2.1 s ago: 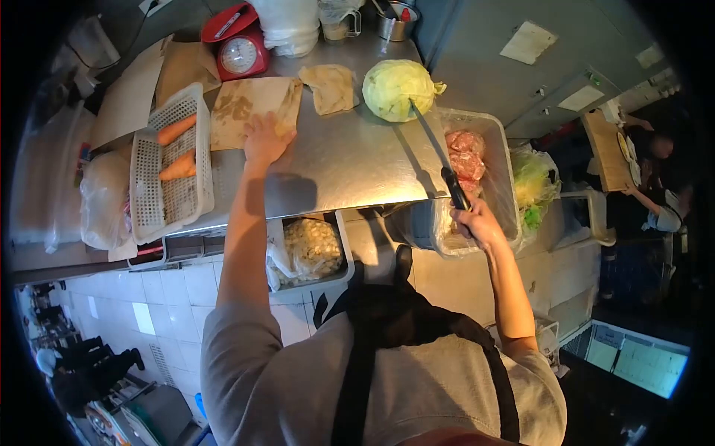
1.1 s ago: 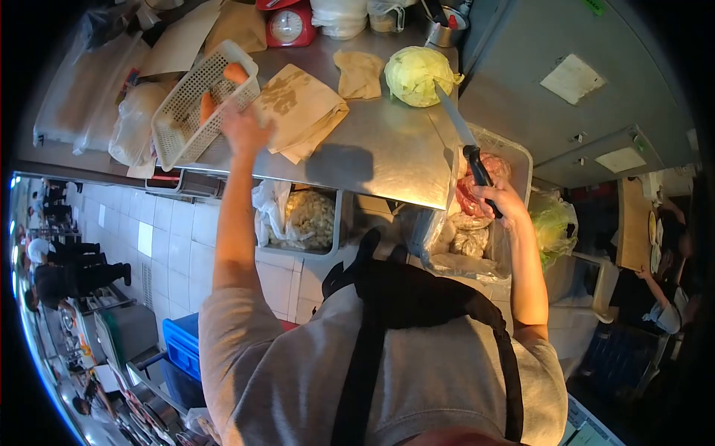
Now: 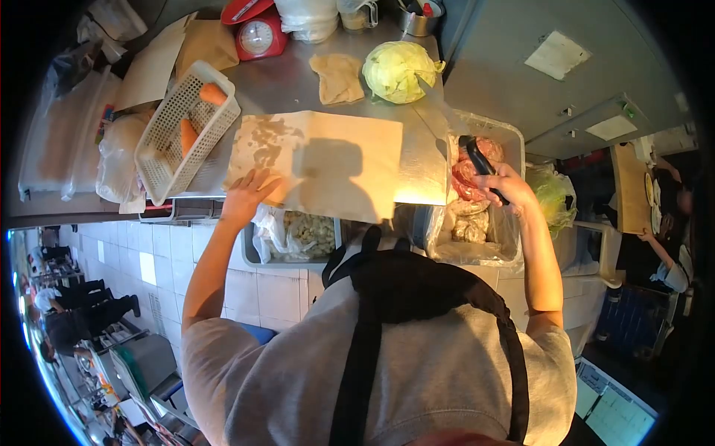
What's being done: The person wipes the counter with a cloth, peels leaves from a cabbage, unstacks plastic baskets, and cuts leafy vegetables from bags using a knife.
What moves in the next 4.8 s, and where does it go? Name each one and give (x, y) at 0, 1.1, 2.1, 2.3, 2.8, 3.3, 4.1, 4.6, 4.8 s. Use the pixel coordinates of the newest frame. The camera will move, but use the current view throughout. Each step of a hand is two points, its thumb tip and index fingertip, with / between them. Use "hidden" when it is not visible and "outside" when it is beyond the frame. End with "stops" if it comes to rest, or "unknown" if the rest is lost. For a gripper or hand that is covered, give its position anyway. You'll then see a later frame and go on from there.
black-handled kitchen knife: (467, 145) (447, 164) (414, 195) (448, 226) (372, 123) stops
head of cabbage: (399, 72) (392, 80) (328, 116) (310, 118) (319, 139) (316, 131) (302, 145) (298, 142) (299, 138)
tan wiping cloth: (337, 78) (289, 48) (290, 54) stops
stained brown paper sheet: (316, 164) (359, 153) stops
left hand: (258, 189)/(279, 174) (324, 39)/(300, 36) (340, 93)/(303, 76) (315, 90)/(286, 83) (323, 152)/(290, 110) (317, 127)/(286, 103) (280, 133)/(275, 118) (292, 129)/(275, 125) (277, 119)/(268, 119)
right hand: (479, 178)/(475, 173) (461, 207)/(457, 187) (413, 239)/(407, 228) (463, 259)/(461, 236) (387, 172)/(396, 139) (380, 168)/(383, 138) (323, 155)/(328, 111) (306, 148)/(311, 110) (312, 146)/(322, 109)

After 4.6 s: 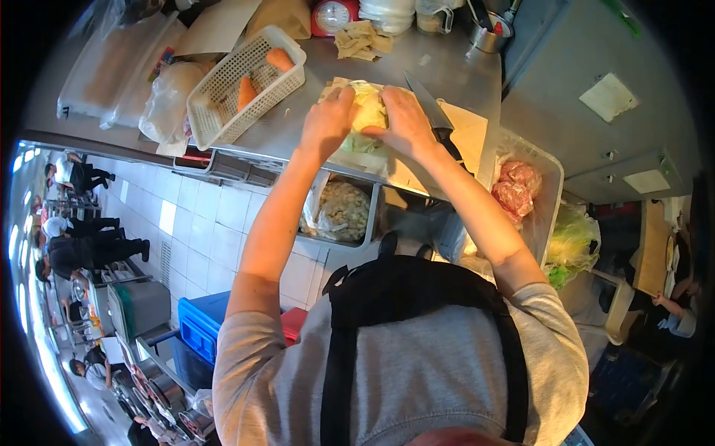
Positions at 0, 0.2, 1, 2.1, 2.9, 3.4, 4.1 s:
head of cabbage: (363, 117) (364, 115) (372, 117) (351, 98) stops
loose cabbage leaves: hidden hidden (334, 91) (438, 93) (438, 93) (456, 73) (504, 324)
left hand: (360, 104)/(345, 97) (347, 91)/(339, 90) (329, 94)/(318, 76) (318, 84)/(320, 80) (332, 81)/(330, 74) (343, 86)/(328, 69) (373, 88)/(347, 55)
right hand: (369, 125)/(382, 91) (375, 125)/(391, 93) (356, 108)/(338, 84) (376, 104)/(381, 70) (368, 102)/(364, 91) (455, 80)/(462, 71) (499, 332)/(505, 323)

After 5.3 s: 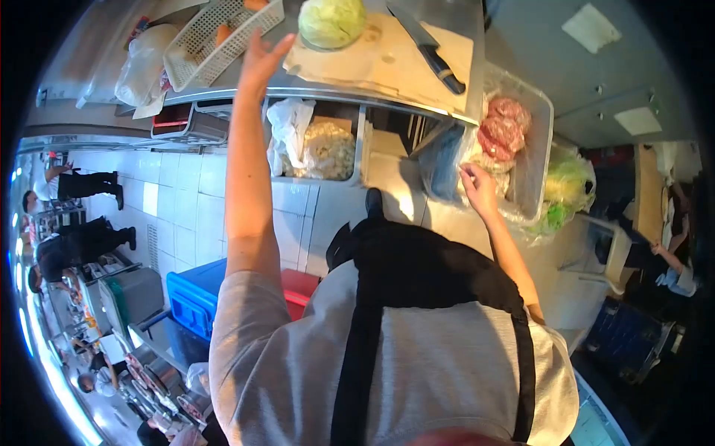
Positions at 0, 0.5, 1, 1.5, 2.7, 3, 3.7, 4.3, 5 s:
head of cabbage: (332, 20) (322, 16) (277, 141) hidden hidden hidden hidden hidden hidden
left hand: (293, 35)/(258, 26) (309, 10)/(301, 15) (253, 152)/(275, 136) (274, 99)/(282, 99) (538, 165)/(556, 143) (549, 230)/(563, 218) (546, 234)/(544, 230) (548, 256)/(544, 248) (555, 231)/(552, 228)
right hand: (463, 170)/(463, 163) (338, 11)/(362, 3) (351, 131)/(342, 123) (418, 95)/(416, 82) (473, 323)/(484, 321) (452, 345)/(447, 348) (469, 339)/(463, 340) (486, 361)/(482, 363) (499, 350)/(495, 350)

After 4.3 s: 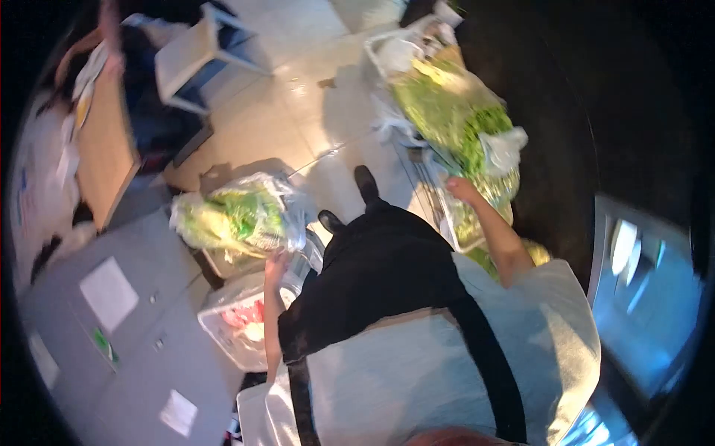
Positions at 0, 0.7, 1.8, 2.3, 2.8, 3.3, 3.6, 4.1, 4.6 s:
left hand: (285, 248)/(283, 244) (258, 245)/(259, 244) (200, 17)/(202, 22) outside unknown
right hand: (444, 185)/(448, 182) (420, 164)/(423, 164) outside outside unknown

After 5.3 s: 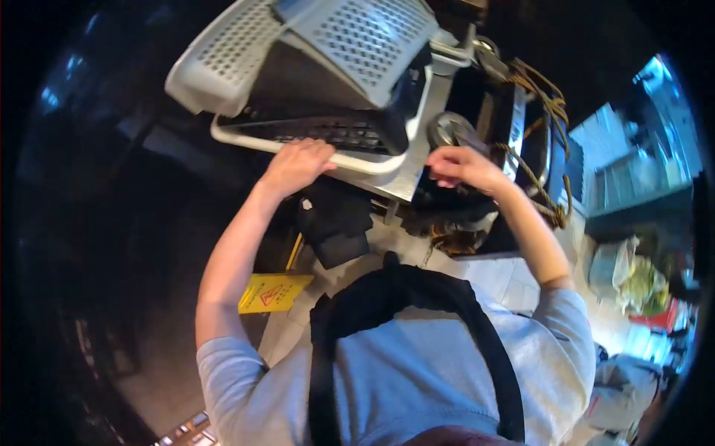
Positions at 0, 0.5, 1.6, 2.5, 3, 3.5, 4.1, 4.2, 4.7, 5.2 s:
small white perforated basket: (221, 58) (221, 58) (154, 45) (617, 204) (566, 172) (557, 148) (551, 147) stops
stack of white, black and gray baskets: (335, 89) (331, 90) (340, 94) (347, 88) (349, 86) (352, 79) (349, 67) (348, 67) (327, 75) (322, 64)
left hand: (332, 164)/(326, 152) (332, 161)/(323, 153) (347, 159)/(337, 150) (351, 161)/(345, 153) (353, 160)/(347, 151) (352, 158)/(341, 152) (342, 142)/(331, 136) (341, 140)/(330, 132) (329, 128)/(293, 105) (277, 114)/(276, 119)
right hand: (435, 161)/(430, 162) (391, 158)/(398, 162) (210, 15)/(197, 0) (592, 347)/(599, 346) (562, 233)/(564, 226) (540, 198)/(558, 183) (453, 166)/(470, 153) (412, 151)/(427, 139) (419, 95)/(405, 116) (389, 108)/(387, 119)

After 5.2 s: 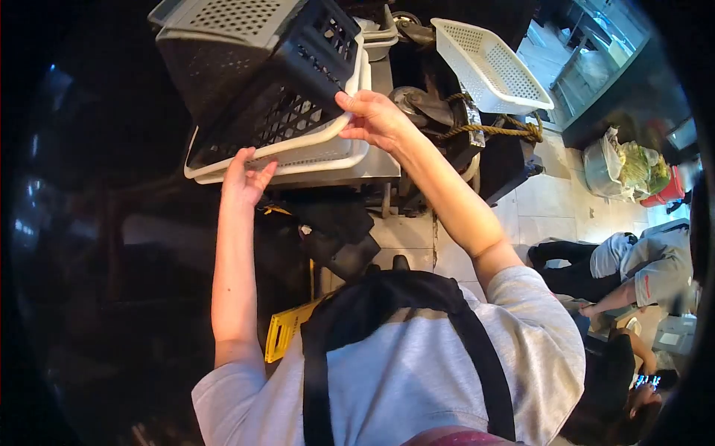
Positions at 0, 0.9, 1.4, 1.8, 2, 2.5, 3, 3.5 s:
small white perforated basket: (490, 67) (490, 67) (490, 67) (490, 67) (490, 67) (490, 67) (490, 67) (451, 22)
large white perforated basket: (313, 162) (335, 153) (340, 169) (430, 232) (458, 266) (493, 290) (526, 260) (537, 208)
stack of white, black and gray baskets: (268, 84) (261, 71) (259, 95) (248, 102) (235, 87) (234, 62) (241, 54) (241, 54)
left hand: (246, 140)/(247, 147) (244, 151)/(255, 152) (197, 154)/(202, 151) (222, 171)/(227, 174) (211, 148)/(218, 151) (236, 116)/(252, 115) (414, 76)/(410, 45) (423, 21)/(402, 7)
right hand: (338, 91)/(340, 103) (357, 127)/(367, 113) (414, 209)/(417, 175) (518, 331)/(533, 293) (521, 374)/(541, 341) (510, 356)/(539, 338) (540, 290)/(568, 274) (570, 220)/(585, 206)

